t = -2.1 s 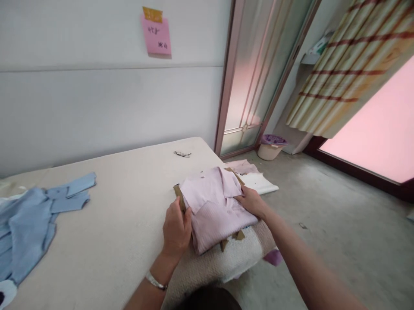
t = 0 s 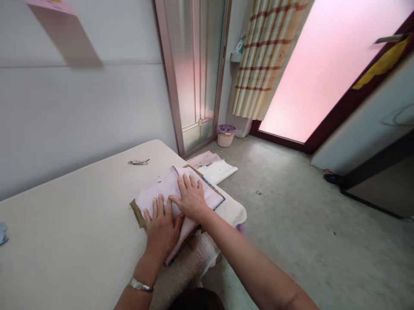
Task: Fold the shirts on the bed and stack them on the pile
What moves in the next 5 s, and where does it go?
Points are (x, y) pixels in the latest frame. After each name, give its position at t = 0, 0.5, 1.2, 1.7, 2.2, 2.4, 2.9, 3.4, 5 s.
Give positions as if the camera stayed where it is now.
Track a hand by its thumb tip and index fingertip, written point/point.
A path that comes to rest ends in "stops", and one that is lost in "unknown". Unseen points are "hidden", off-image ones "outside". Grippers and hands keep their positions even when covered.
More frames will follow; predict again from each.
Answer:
pale pink folded shirt: (172, 202) (177, 205) (185, 203) (169, 215) stops
left hand: (180, 215)/(170, 200) (172, 214)/(164, 200) (139, 211)/(143, 209) (58, 272)/(64, 272) outside outside outside unknown
right hand: (173, 195)/(180, 179) (178, 192)/(183, 180) (195, 177)/(198, 180) (144, 211)/(151, 211) outside outside outside outside (78, 252)/(97, 245)

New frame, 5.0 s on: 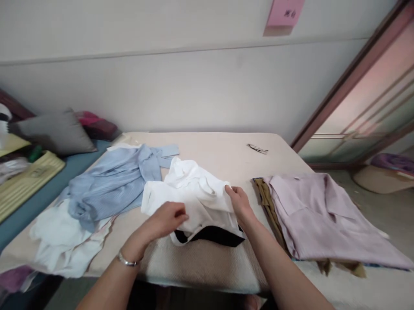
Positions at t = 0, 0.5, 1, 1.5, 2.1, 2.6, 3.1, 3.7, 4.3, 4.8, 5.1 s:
white blouse with black collar: (195, 200) (193, 203) (192, 202) (186, 187) (185, 199) (182, 200) (178, 201) (184, 203) (184, 204) (182, 201) (179, 201)
left hand: (187, 218)/(184, 223) (175, 208)/(182, 201) (177, 231)/(184, 229) (139, 187)/(135, 191) (134, 194)/(133, 199) (133, 193)/(135, 198) (140, 206)/(141, 201) (154, 206)/(150, 209) (162, 203)/(159, 209) (170, 218)/(169, 201) (152, 206)/(155, 201)
right hand: (227, 186)/(227, 189) (225, 193)/(227, 196) (227, 193)/(227, 199) (239, 190)/(241, 197) (224, 200)/(221, 198) (213, 209)/(209, 206) (217, 200)/(216, 204) (232, 194)/(233, 195) (173, 214)/(174, 220) (185, 198)/(182, 196) (189, 195)/(187, 197)

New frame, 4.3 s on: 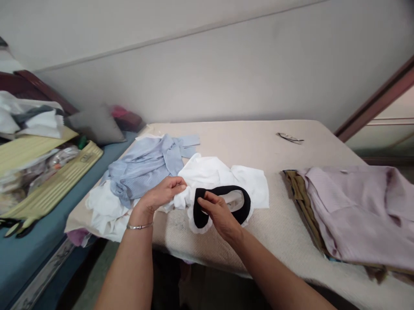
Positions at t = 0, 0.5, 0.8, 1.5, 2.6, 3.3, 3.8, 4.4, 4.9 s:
left hand: (189, 187)/(186, 192) (196, 201)/(195, 186) (179, 190)/(181, 185) (204, 191)/(202, 182) (180, 186)/(180, 185) (167, 180)/(168, 179) (167, 179)/(167, 178) (164, 184)/(167, 183) unknown
right hand: (200, 198)/(200, 203) (212, 183)/(208, 182) (216, 181)/(213, 183) (215, 182)/(211, 182) (244, 184)/(248, 188) (244, 209)/(249, 212) (241, 214)/(235, 210) (261, 208)/(270, 220) unknown

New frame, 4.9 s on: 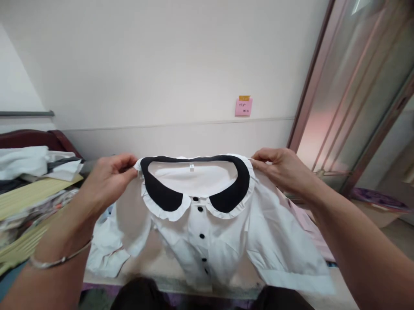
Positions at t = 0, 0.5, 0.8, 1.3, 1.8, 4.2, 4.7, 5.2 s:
white blouse with black collar: (202, 231) (210, 163) (214, 172) (207, 212) (205, 211) (203, 217) (202, 214) (203, 213)
left hand: (142, 170)/(142, 171) (172, 132)/(176, 132) (172, 169)/(176, 168) (167, 220)/(172, 221) (215, 252)/(220, 253) (208, 237)/(201, 219) (209, 241)/(213, 219) (209, 240)/(215, 227)
right hand: (248, 162)/(252, 171) (248, 126)/(249, 132) (235, 183)/(239, 187) (228, 254)/(223, 252) (241, 229)/(244, 228) (231, 192)/(235, 189) (226, 197)/(228, 196) (221, 208)/(229, 203)

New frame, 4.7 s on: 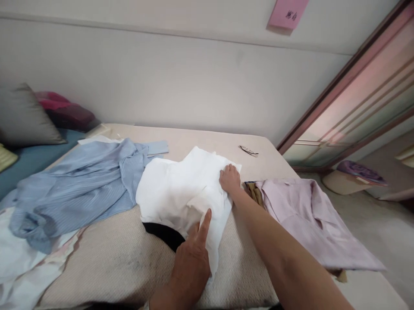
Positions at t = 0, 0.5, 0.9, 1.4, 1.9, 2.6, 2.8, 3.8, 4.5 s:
left hand: (198, 247)/(206, 212) (197, 244)/(208, 221) (200, 247)/(205, 223) (218, 272)/(213, 251) (223, 281)/(214, 255) (217, 274)/(212, 261) (218, 272)/(215, 262) (156, 196)/(154, 188) (157, 186)/(157, 184)
right hand: (223, 170)/(224, 168) (215, 187)/(226, 179) (223, 199)/(223, 193) (202, 198)/(204, 188) (206, 196)/(205, 185) (213, 190)/(223, 179) unknown

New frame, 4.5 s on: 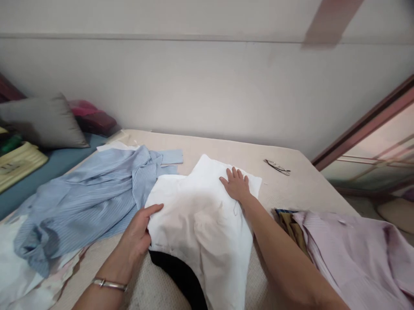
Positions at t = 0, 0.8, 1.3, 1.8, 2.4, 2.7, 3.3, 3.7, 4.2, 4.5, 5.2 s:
white blouse with black collar: (207, 220) (213, 228) (213, 230) (211, 239) (212, 237) (204, 236) (213, 232) stops
left hand: (167, 206)/(168, 201) (185, 239)/(203, 217) (199, 264)/(204, 258) (168, 250)/(177, 249) (166, 240)/(172, 243) (157, 220)/(157, 225) (168, 239)/(164, 243) (165, 238)/(159, 233) (161, 238)/(170, 234) (147, 233)/(157, 229) (157, 264)/(163, 264)
right hand: (222, 178)/(227, 170) (197, 163)/(202, 163) (212, 171)/(220, 171) (230, 219)/(229, 217) (220, 239)/(219, 221) (210, 245)/(209, 226) (216, 254)/(215, 246) (219, 251)/(215, 243) (224, 240)/(217, 239) (220, 251)/(214, 253) (200, 270)/(191, 261)

